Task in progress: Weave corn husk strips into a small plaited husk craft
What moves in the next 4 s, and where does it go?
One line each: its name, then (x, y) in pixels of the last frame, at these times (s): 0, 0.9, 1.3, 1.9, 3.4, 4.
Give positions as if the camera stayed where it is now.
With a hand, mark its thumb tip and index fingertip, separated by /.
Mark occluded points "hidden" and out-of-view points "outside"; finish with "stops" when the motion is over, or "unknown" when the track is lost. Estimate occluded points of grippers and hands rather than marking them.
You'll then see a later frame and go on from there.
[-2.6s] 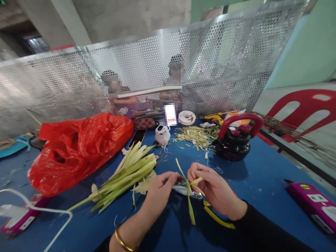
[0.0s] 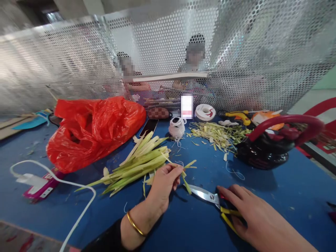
small plaited corn husk piece: (184, 172) (180, 167) (182, 169) (188, 176) (187, 171) (183, 167)
scissors with yellow and red handles: (219, 201) (223, 198) (224, 199) (226, 203) (231, 192) (228, 194)
left hand: (184, 166)/(182, 171) (181, 163)/(181, 168) (182, 166)/(182, 169) (190, 175)/(190, 177) (191, 171)/(189, 168) (181, 165)/(178, 165)
right hand: (240, 213)/(216, 190) (227, 219)/(214, 188) (227, 222)/(213, 189) (224, 217)/(211, 192) (232, 210)/(217, 182) (222, 210)/(219, 181)

